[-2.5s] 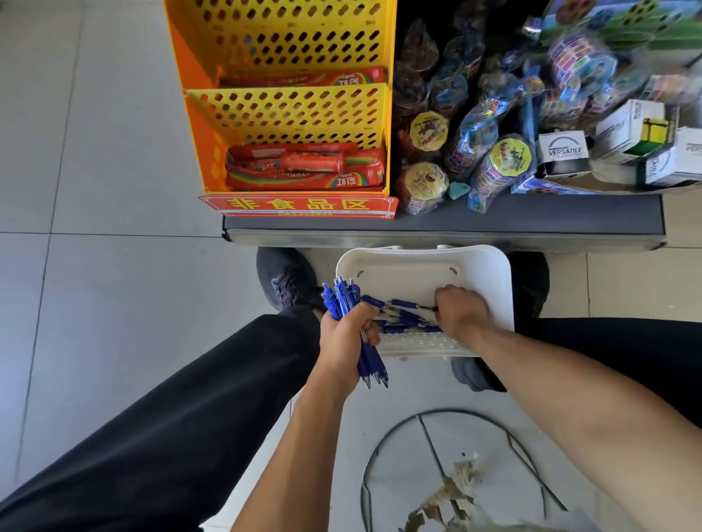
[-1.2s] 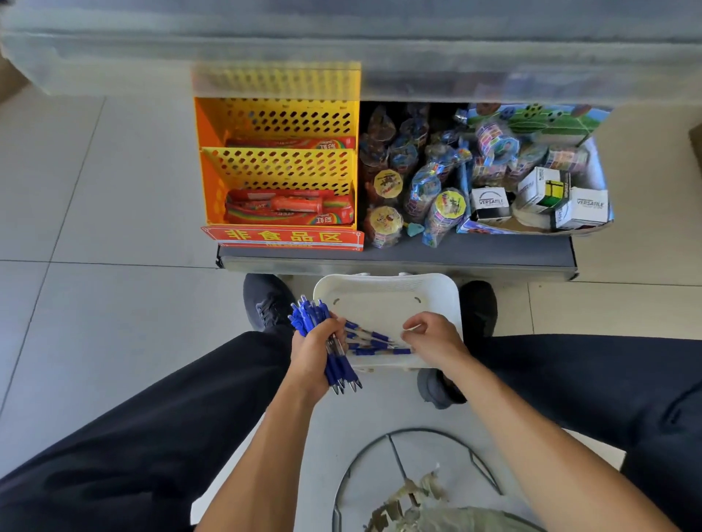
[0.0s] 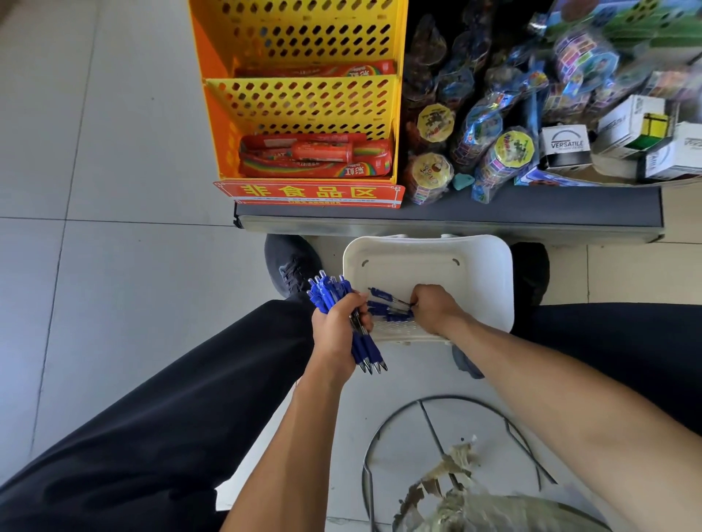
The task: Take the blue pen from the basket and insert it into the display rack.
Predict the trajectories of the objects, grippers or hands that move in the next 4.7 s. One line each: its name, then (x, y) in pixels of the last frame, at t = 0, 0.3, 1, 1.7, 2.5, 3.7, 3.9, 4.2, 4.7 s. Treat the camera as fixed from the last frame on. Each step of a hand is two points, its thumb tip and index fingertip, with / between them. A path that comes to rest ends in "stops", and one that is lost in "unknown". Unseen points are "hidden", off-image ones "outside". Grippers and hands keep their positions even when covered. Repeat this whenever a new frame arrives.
bunch of blue pens: (347, 322) (354, 317) (369, 313) (346, 315) (357, 311) (345, 315) stops
blue pen: (392, 298) (388, 284) (405, 306) hidden hidden hidden hidden hidden hidden
blue pen: hidden hidden hidden (393, 294) (378, 303) hidden hidden hidden hidden
blue pen: hidden hidden hidden hidden hidden (400, 310) (399, 311) (396, 307) (386, 279)
left hand: (364, 302)/(360, 302) (371, 290)/(365, 297) (390, 290)/(380, 295) (361, 291)/(355, 293) (365, 293)/(367, 272) (356, 293)/(353, 280) (356, 295)/(353, 282) (358, 293)/(354, 281) (368, 290)/(360, 284)
right hand: (421, 307)/(416, 306) (409, 301)/(408, 300) (400, 312)/(397, 310) (421, 307)/(417, 294) (392, 316)/(383, 309) (422, 315)/(420, 312) (423, 315)/(419, 311) (421, 317)/(416, 315) (403, 315)/(401, 308)

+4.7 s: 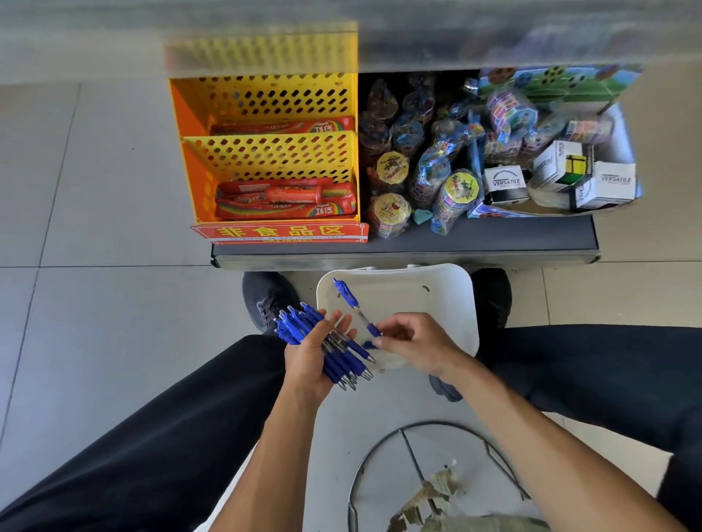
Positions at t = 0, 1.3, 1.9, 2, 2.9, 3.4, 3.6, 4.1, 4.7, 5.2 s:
bunch of blue pens: (324, 346) (323, 345) (324, 345) (324, 347) (327, 345) (334, 331) (352, 324) (447, 301) (487, 265) (470, 103)
blue pen: hidden (386, 345) (393, 310) (400, 304) hidden hidden hidden hidden hidden hidden
left hand: (340, 320)/(334, 315) (340, 328)/(333, 317) (340, 327)/(332, 315) (340, 327)/(333, 317) (343, 323)/(336, 319) (354, 302)/(337, 304) (375, 295)/(360, 290) (502, 271)/(486, 259) (570, 207)/(574, 182) (555, 26)/outside
right hand: (374, 342)/(372, 335) (413, 344)/(404, 343) (407, 319)/(408, 320) (407, 312)/(408, 311) (359, 322)/(364, 316) (392, 308)/(391, 282) (415, 302)/(414, 272) (510, 241)/(483, 217) (599, 117)/(535, 138) outside

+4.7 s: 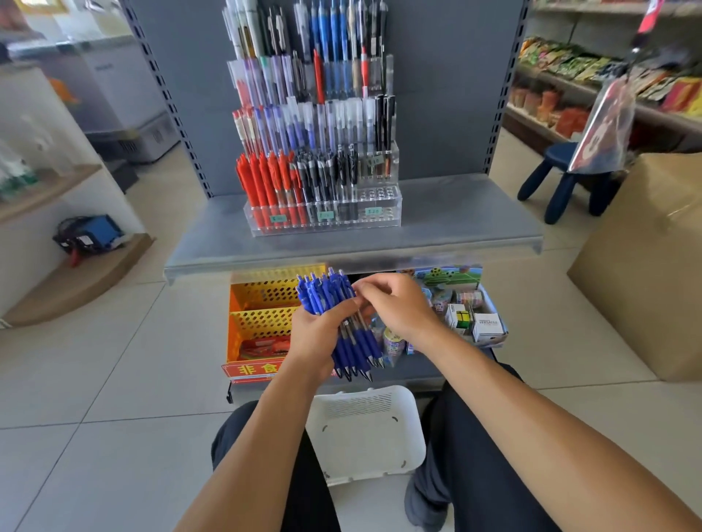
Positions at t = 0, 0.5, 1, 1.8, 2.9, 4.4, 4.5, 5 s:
bunch of blue pens: (340, 324) (332, 282) (327, 242) (324, 241) (322, 237) (327, 233) stops
blue pen: hidden hidden (345, 238) (377, 169) (370, 149) (360, 168) stops
left hand: (358, 304)/(356, 298) (349, 265)/(348, 258) (344, 228)/(345, 213) (343, 227)/(342, 218) (341, 221)/(339, 212) (346, 222)/(341, 214) stops
right hand: (363, 283)/(351, 290) (347, 252)/(344, 247) (342, 215)/(334, 212) (387, 161)/(391, 150) (374, 137)/(378, 124) (355, 163)/(360, 155) stops

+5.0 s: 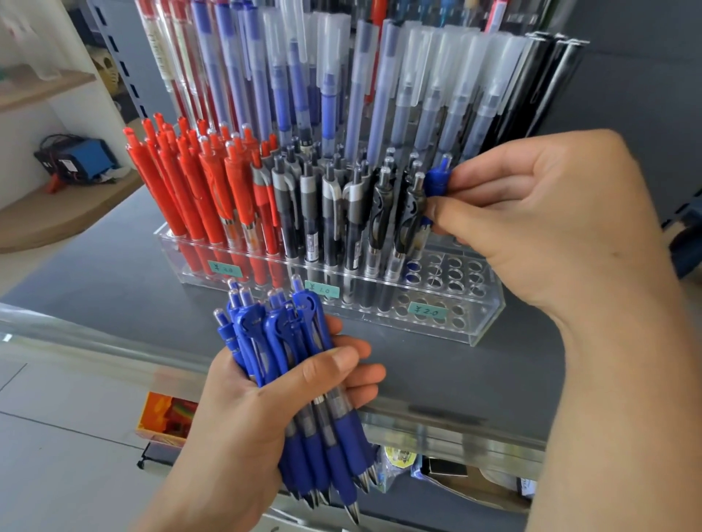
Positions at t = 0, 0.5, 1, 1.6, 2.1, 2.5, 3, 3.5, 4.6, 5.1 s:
bunch of blue pens: (298, 395) (350, 439) (345, 432) (355, 436) (322, 432) (321, 424) (321, 427) (314, 427) (317, 424) (340, 445)
blue pen: hidden hidden (389, 432) (421, 417) (552, 264) (577, 207) (522, 219) (471, 211) (430, 228) (430, 228)
left hand: (355, 382)/(349, 338) (449, 459)/(406, 374) (418, 401)/(418, 344) (425, 416)/(408, 386) (424, 445)/(379, 382) (381, 400)/(375, 381) (381, 398)/(375, 379) (374, 393)/(368, 374) (364, 396)/(369, 371) (406, 465)/(444, 399)
right hand: (417, 201)/(434, 190) (414, 284)/(405, 278) (377, 358)/(377, 335) (427, 335)/(429, 303) (625, 266)/(637, 201) (601, 220)/(668, 196) (546, 228)/(593, 204) (493, 208)/(538, 168) (442, 253)/(466, 189) (370, 381)/(373, 376)

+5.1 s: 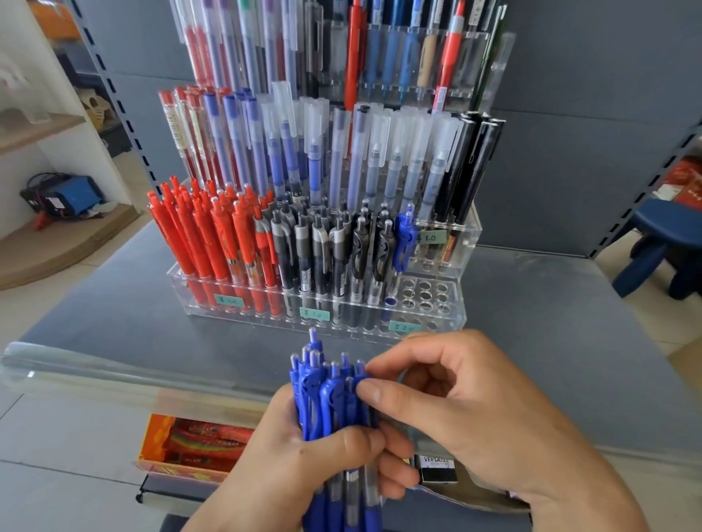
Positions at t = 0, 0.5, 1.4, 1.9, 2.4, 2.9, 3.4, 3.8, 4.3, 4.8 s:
bunch of blue pens: (337, 439) (321, 428) (299, 418) stops
blue pen: (369, 450) (379, 413) (423, 317) (482, 258) (465, 260) (422, 241) (404, 241) (397, 262) (394, 269) (395, 274)
left hand: (390, 451)/(416, 396) (390, 424)/(379, 407) (335, 385)/(326, 374) (356, 393)/(338, 382) (353, 389)/(325, 375) (364, 399)/(339, 382) (340, 387)/(338, 384) (343, 380)/(335, 384) (346, 381)/(338, 386) (352, 385)/(338, 383)
right hand: (358, 384)/(361, 381) (391, 334)/(380, 324) (474, 299)/(468, 250) (534, 251)/(567, 227) (500, 251)/(539, 229) (447, 222)/(460, 175) (430, 221)/(438, 169) (416, 240)/(420, 194) (412, 251)/(417, 207) (399, 268)/(410, 259)

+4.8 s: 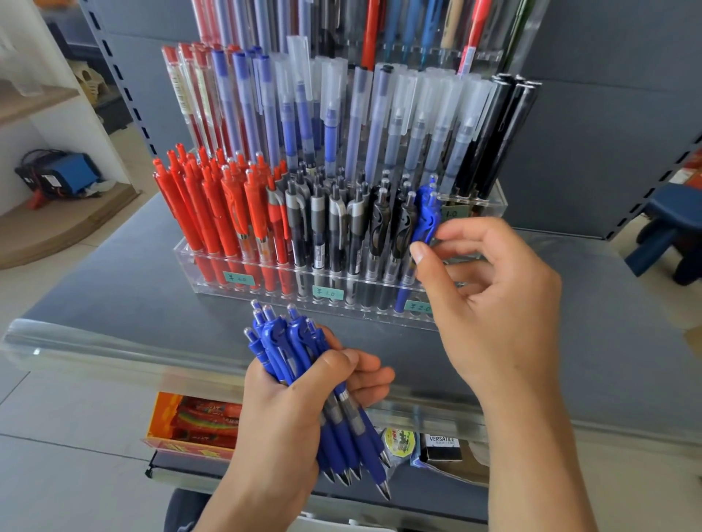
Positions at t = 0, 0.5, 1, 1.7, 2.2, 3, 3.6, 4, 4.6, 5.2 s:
bunch of blue pens: (318, 397) (339, 408) (358, 416) (339, 400) (348, 399) (352, 407) (354, 412) (351, 413) stops
blue pen: hidden hidden (387, 429) (393, 378) (442, 295) (463, 272) (514, 207) (469, 213) (444, 215) (443, 218)
left hand: (370, 364)/(360, 362) (399, 380)/(371, 376) (423, 404)/(423, 391) (407, 388)/(385, 372) (424, 399)/(394, 372) (412, 397)/(386, 370) (410, 388)/(397, 376) (405, 383)/(395, 373) stops
right hand: (421, 244)/(433, 235) (372, 312)/(376, 305) (377, 322)/(377, 338) (383, 323)/(397, 272) (456, 304)/(470, 239) (443, 311)/(462, 218) (480, 231)/(540, 185) (448, 237)/(481, 204) (434, 243)/(432, 213) (433, 245)/(440, 223)

